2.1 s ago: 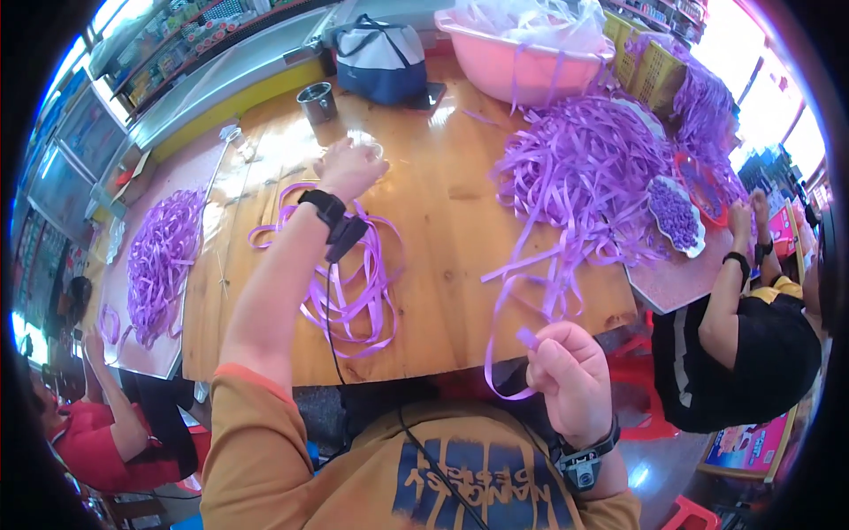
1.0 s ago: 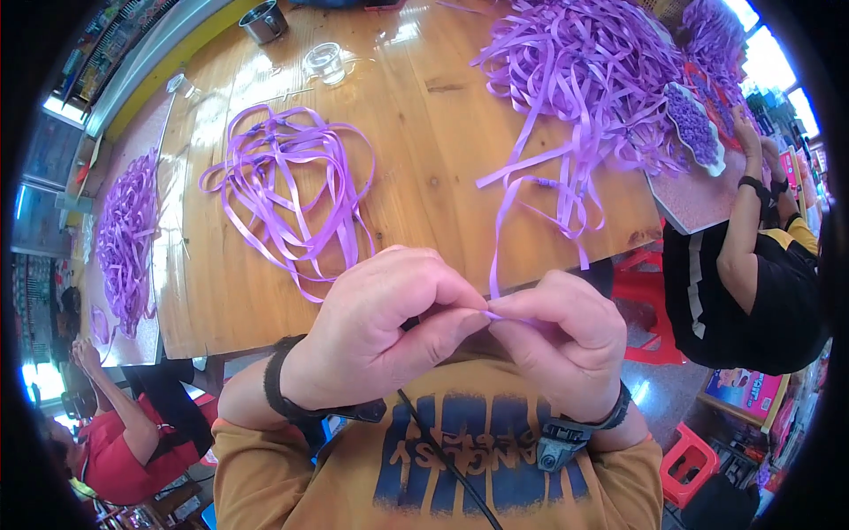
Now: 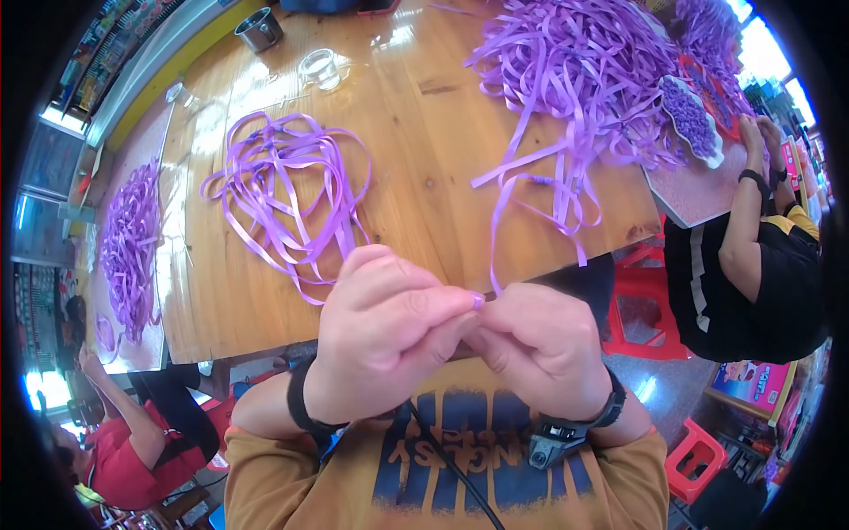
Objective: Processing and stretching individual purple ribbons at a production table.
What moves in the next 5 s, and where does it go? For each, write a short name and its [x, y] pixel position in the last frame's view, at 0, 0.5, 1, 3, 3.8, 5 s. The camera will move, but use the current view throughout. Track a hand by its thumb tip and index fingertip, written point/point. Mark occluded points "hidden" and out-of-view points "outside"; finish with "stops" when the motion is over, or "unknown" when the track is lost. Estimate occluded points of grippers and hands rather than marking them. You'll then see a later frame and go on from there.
purple ribbon with small clasp: [495, 285] [495, 277] [491, 289] [502, 298] [494, 298] [494, 324]
left hand: [465, 315]/[463, 301] [454, 344]/[457, 338] [462, 347]/[465, 340] [457, 331]/[469, 317] [451, 348]/[470, 327] [359, 346]/[363, 332]
right hand: [471, 336]/[472, 320] [475, 340]/[475, 315] [484, 337]/[484, 328] [491, 332]/[498, 320] [486, 350]/[492, 345] [773, 301]/[765, 304]

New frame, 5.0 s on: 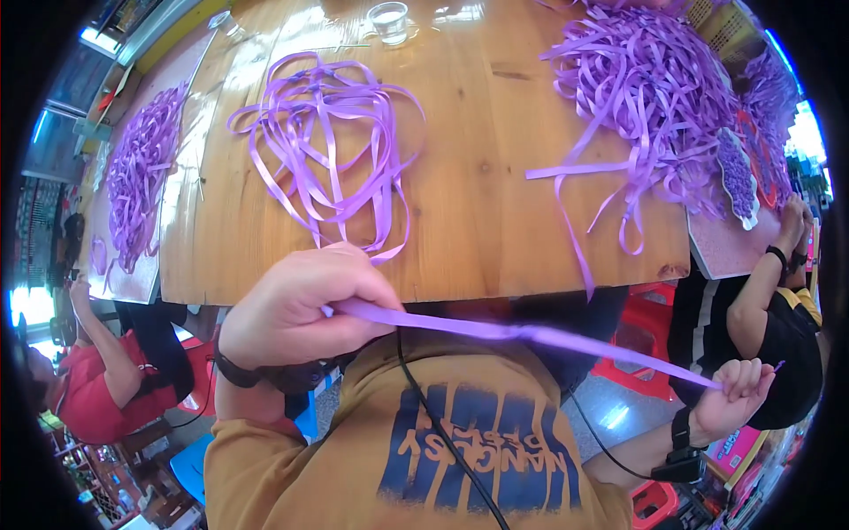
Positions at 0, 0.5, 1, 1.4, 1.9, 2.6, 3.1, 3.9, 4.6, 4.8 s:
purple ribbon with small clasp: [520, 333] [519, 324] [530, 345] [513, 358] [523, 355] [528, 346] [529, 371] [521, 359] [539, 364] [542, 364]
left hand: [379, 331]/[389, 317] [402, 362]/[410, 351] [511, 369]/[504, 361] [491, 358]/[496, 352] [487, 351]/[503, 324] [514, 342]/[525, 335] [510, 376]/[510, 368] [518, 379]/[517, 360] [514, 365]/[530, 354] [524, 350]/[539, 349]
right hand: [769, 375]/[762, 375] [717, 358]/[722, 348] [541, 380]/[545, 317] [511, 382]/[525, 321] [526, 364]/[535, 350] [522, 372]/[525, 361] [537, 371]/[540, 354] [535, 373]/[543, 359] [543, 363]/[557, 354] [548, 364]/[563, 361]

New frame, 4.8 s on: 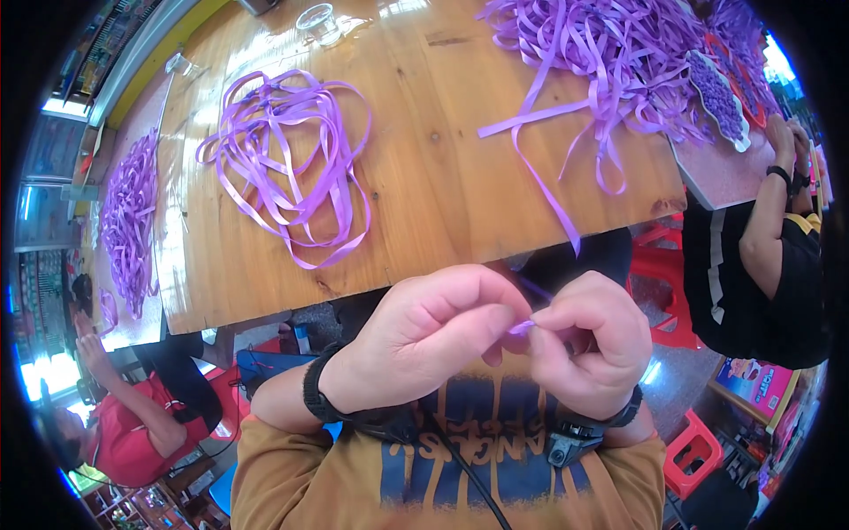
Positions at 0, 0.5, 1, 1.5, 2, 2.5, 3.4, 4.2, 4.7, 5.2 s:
purple ribbon with small clasp: [521, 327] [513, 338] [503, 328] [503, 330] [510, 326] [516, 322] [497, 326] [474, 280] [504, 318] [506, 324]
left hand: [497, 314]/[517, 311] [501, 337]/[508, 323] [473, 329]/[484, 322] [467, 332]/[474, 324] [488, 335]/[516, 309] [498, 336]/[491, 331] [420, 346]/[425, 350] [344, 251]/[330, 217] [503, 351]/[507, 316] [502, 348]/[490, 330]
right hand: [531, 326]/[543, 320] [528, 331]/[538, 324] [514, 339]/[517, 326] [517, 342]/[527, 329] [520, 325]/[529, 326] [548, 321]/[548, 318] [546, 330]/[538, 306] [574, 298]/[569, 256] [527, 314]/[546, 295] [527, 314]/[535, 303]

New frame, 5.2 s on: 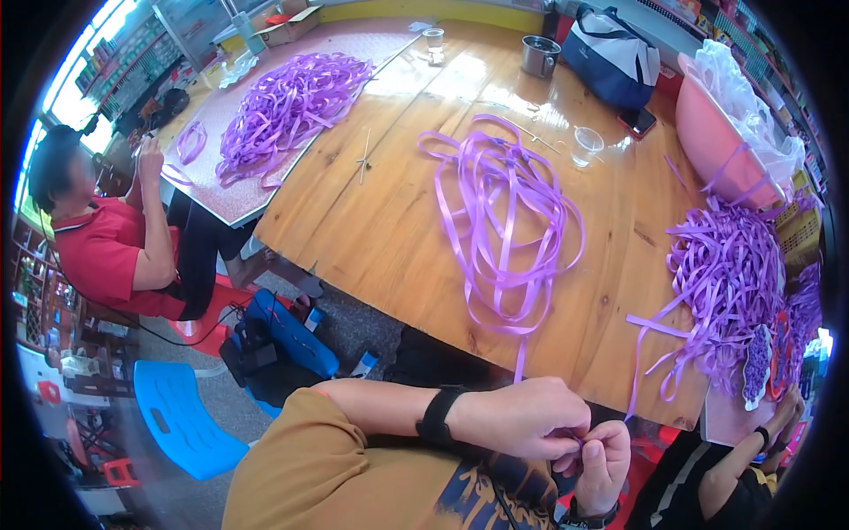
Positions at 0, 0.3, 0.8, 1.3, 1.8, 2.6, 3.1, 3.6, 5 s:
purple ribbon with small clasp: [578, 440] [582, 438] [593, 413] [530, 344] [544, 346] [557, 384] [606, 403] [550, 421] [611, 417]
left hand: [572, 453]/[570, 438] [576, 444]/[575, 432] [530, 368]/[533, 364] [351, 199]/[364, 205] [372, 210]/[392, 202] [405, 225]/[412, 207] [421, 247]/[445, 233] [488, 285]/[510, 278] [576, 420]/[594, 408]
right hand: [595, 440]/[595, 437] [595, 439]/[599, 431] [657, 461]/[655, 457] [708, 480]/[698, 491] [702, 481]/[706, 463] [709, 466]/[704, 458] [678, 466]/[654, 458] [689, 467]/[677, 456] [657, 451]/[627, 450]

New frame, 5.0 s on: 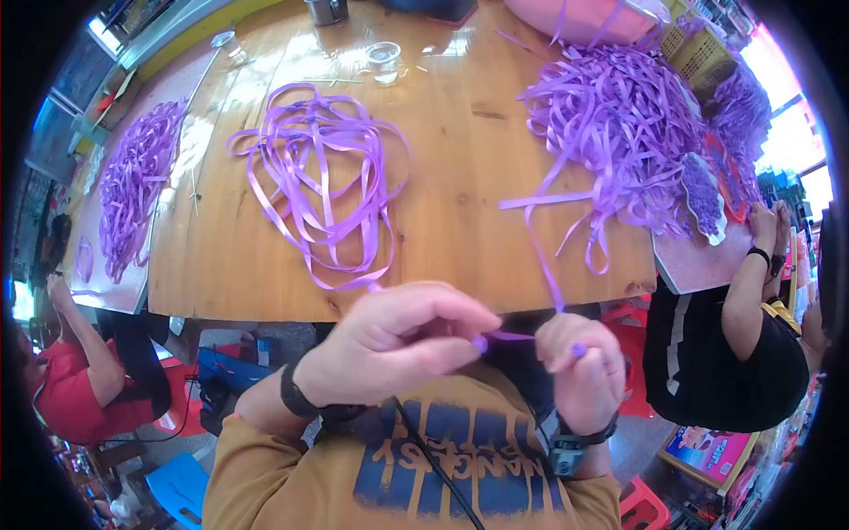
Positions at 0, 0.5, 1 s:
purple ribbon with small clasp: [511, 337] [532, 377] [523, 380]
left hand: [464, 356]/[478, 335] [503, 385]/[517, 368] [501, 384]/[513, 370]
right hand: [597, 356]/[561, 364] [551, 376]/[529, 394] [528, 380]/[527, 395]

